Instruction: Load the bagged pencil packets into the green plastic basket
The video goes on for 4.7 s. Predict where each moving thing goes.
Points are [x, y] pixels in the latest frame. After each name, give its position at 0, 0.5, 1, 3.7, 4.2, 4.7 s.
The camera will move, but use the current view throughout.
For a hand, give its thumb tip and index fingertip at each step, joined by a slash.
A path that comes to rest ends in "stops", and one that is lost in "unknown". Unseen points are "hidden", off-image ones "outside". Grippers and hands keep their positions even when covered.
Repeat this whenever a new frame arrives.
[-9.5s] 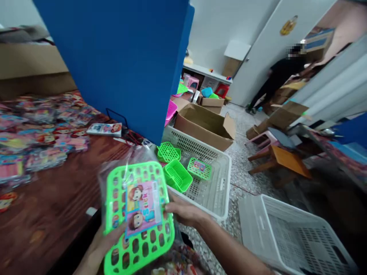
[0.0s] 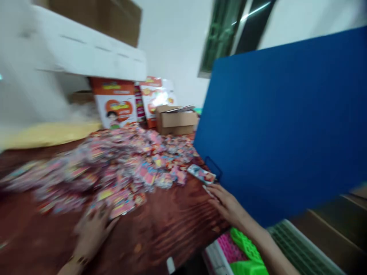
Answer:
right hand: [212, 198]/[206, 189] outside [195, 215]/[187, 203] unknown

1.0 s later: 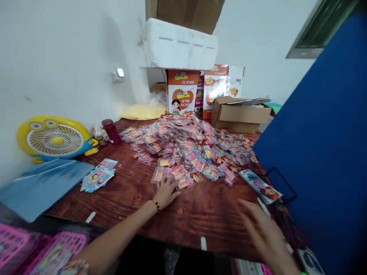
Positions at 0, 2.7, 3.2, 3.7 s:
left hand: [178, 191]/[179, 181] [147, 234]/[144, 220] [135, 221]/[138, 219] [121, 153]/[121, 141]

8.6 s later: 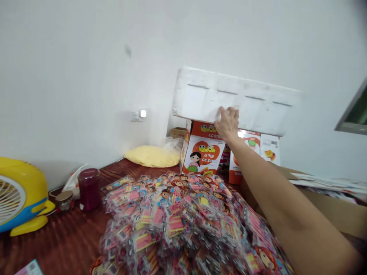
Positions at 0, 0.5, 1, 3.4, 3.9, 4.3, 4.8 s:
pile of bagged pencil packets: [183, 225] [183, 225] [183, 225] [183, 225] [183, 225] [183, 228] [218, 254]
right hand: [219, 120]/[223, 106] [207, 138]/[206, 127] outside unknown

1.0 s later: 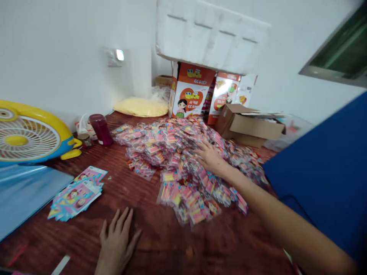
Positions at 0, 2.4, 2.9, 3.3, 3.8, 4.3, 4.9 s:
pile of bagged pencil packets: [183, 160] [183, 160] [183, 160] [177, 152] [197, 159] [198, 154] [198, 157]
right hand: [199, 158]/[194, 152] outside unknown

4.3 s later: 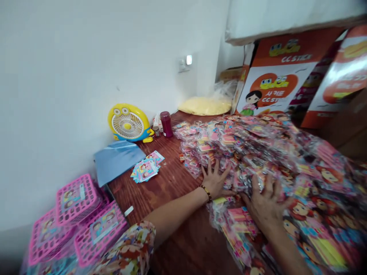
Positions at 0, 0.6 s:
pile of bagged pencil packets: [270, 168] [279, 181]
left hand: [238, 195]/[230, 164] [228, 191]/[228, 169]

